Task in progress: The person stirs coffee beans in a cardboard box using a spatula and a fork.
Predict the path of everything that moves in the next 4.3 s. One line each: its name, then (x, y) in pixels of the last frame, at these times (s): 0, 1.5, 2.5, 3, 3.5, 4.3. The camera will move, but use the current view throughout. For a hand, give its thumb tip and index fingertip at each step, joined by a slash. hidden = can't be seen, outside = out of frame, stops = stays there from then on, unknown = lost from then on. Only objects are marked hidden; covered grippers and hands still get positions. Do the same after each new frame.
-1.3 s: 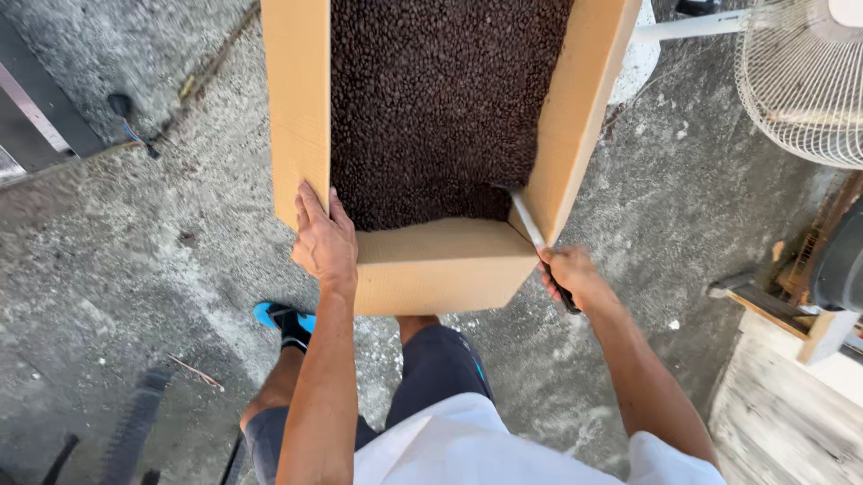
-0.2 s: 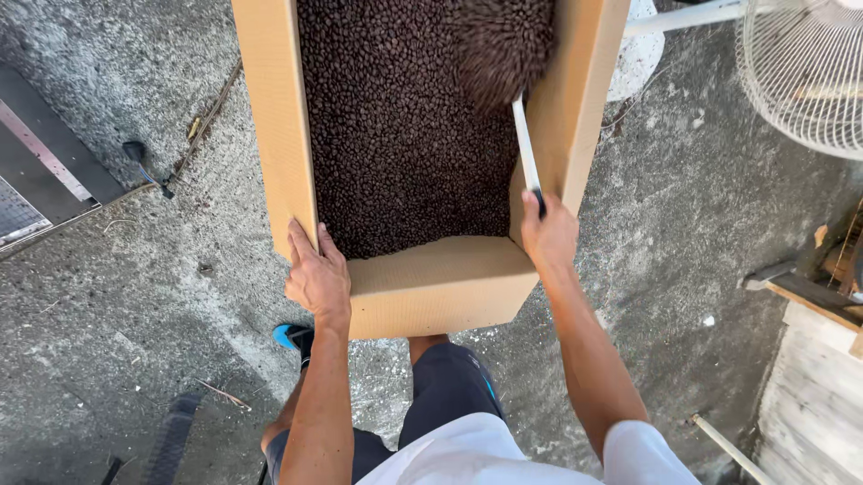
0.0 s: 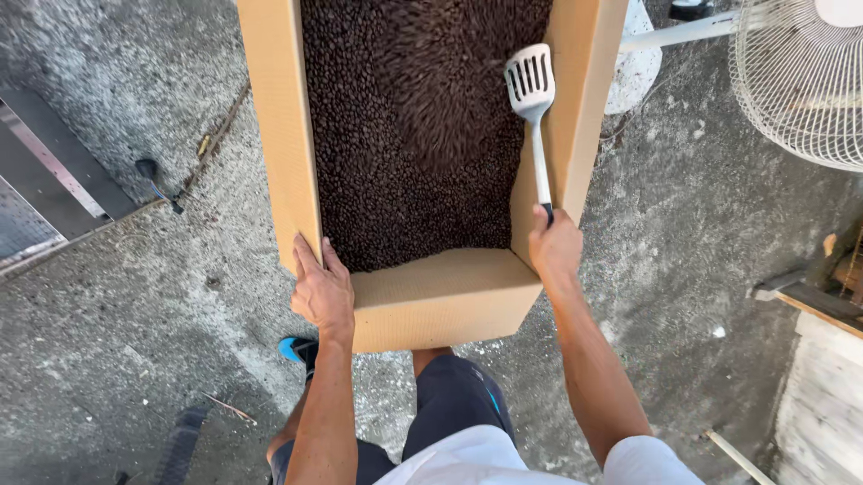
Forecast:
slotted metal spatula with black handle: (537, 135) (499, 59) (528, 19) (486, 46) (501, 44) (484, 107)
right hand: (535, 211)/(541, 221) (513, 114)/(521, 122) (516, 83)/(522, 97) (493, 105)/(504, 109) (498, 83)/(509, 91) (487, 138)/(496, 142)

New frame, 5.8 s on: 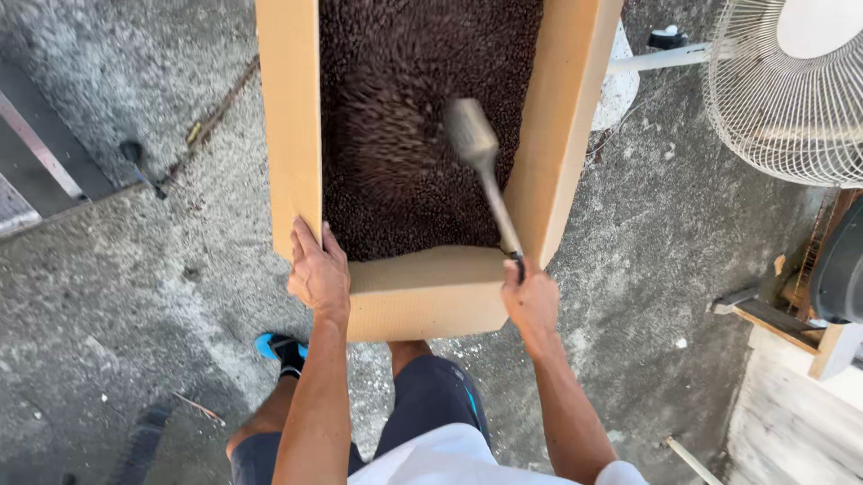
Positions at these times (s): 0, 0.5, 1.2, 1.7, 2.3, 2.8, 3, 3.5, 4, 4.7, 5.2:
slotted metal spatula with black handle: (488, 182) (492, 214) (522, 243) (464, 248) (421, 252) (482, 213) (419, 257) (429, 196) (415, 150) (419, 83) (370, 31)
right hand: (507, 259)/(514, 264) (528, 292)/(536, 292) (562, 287)/(577, 288) (494, 277)/(505, 285) (444, 264)/(465, 273) (501, 260)/(499, 278) (463, 295)/(465, 315) (441, 251)/(434, 277) (423, 174)/(413, 200) (426, 103)/(414, 133) (383, 43)/(379, 75)

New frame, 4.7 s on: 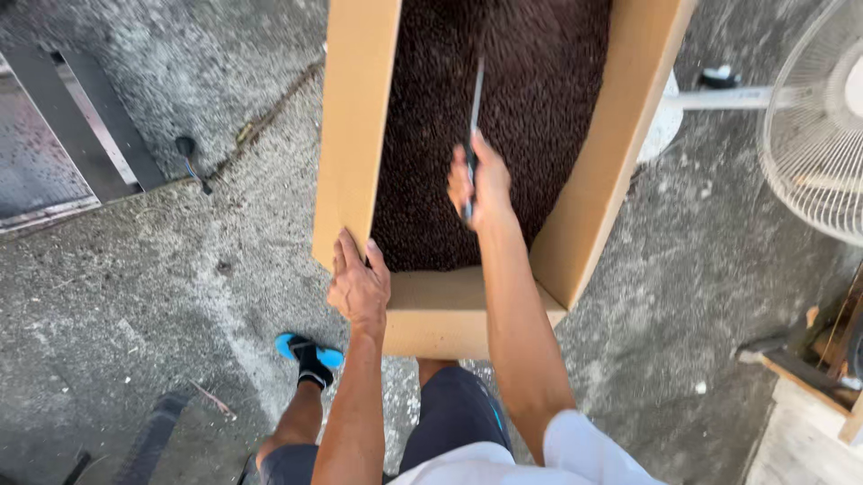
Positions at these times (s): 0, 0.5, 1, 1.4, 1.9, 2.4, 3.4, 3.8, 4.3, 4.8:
slotted metal spatula with black handle: (476, 110) (434, 57) (440, 191) (498, 183) (533, 203) (456, 237) (519, 223) (467, 261) (531, 226) (453, 268)
right hand: (479, 130)/(464, 157) (444, 69)/(436, 99) (455, 239)/(447, 266) (505, 205)/(500, 229) (543, 222)/(559, 228) (474, 262)/(481, 271) (558, 292)/(563, 305) (493, 278)/(503, 273) (575, 278)/(587, 281) (482, 282)/(490, 280)

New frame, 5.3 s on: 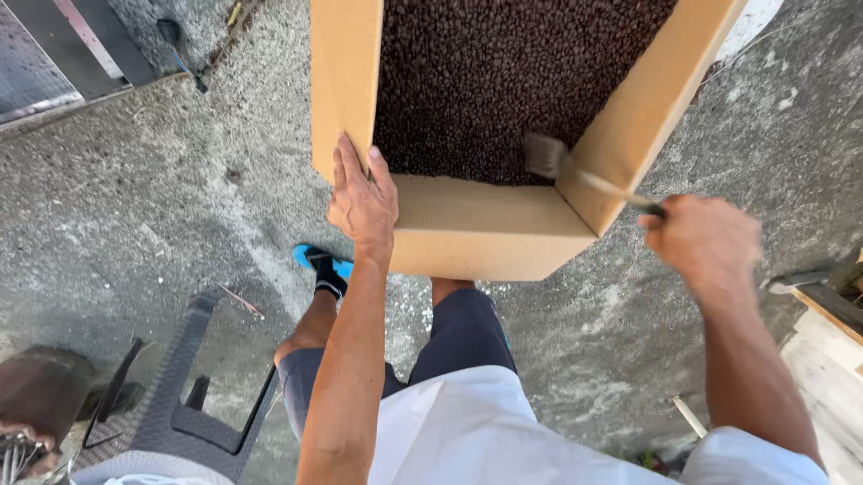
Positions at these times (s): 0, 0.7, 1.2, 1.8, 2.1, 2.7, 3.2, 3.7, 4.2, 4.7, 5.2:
slotted metal spatula with black handle: (591, 181) (598, 76) (618, 61) outside (529, 109) hidden hidden outside (582, 196) (557, 147) (551, 72)
right hand: (638, 223)/(659, 224) (656, 153)/(676, 154) (688, 101)/(704, 81) outside (557, 127)/(581, 124) outside outside (763, 97)/(795, 91) (595, 241)/(615, 242) (560, 220)/(560, 237) (549, 125)/(547, 146)

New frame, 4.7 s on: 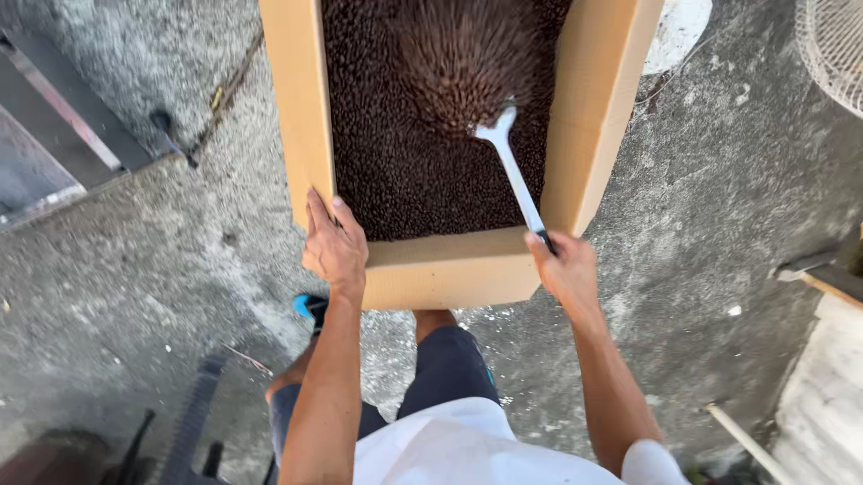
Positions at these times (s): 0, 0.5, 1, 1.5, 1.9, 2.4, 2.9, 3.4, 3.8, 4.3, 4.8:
slotted metal spatula with black handle: (514, 172) (496, 108) (481, 170) (502, 176) (506, 147) (513, 105) (502, 100) (518, 105) (527, 137) (517, 67) (516, 117)
right hand: (528, 239)/(533, 254) (503, 154)/(506, 172) (492, 202)/(504, 211) (517, 216)/(530, 226) (520, 213)/(523, 224) (511, 157)/(514, 173) (512, 149)/(520, 163) (520, 154)/(523, 175) (538, 213)/(539, 228) (518, 116)/(521, 137) (521, 182)/(532, 191)

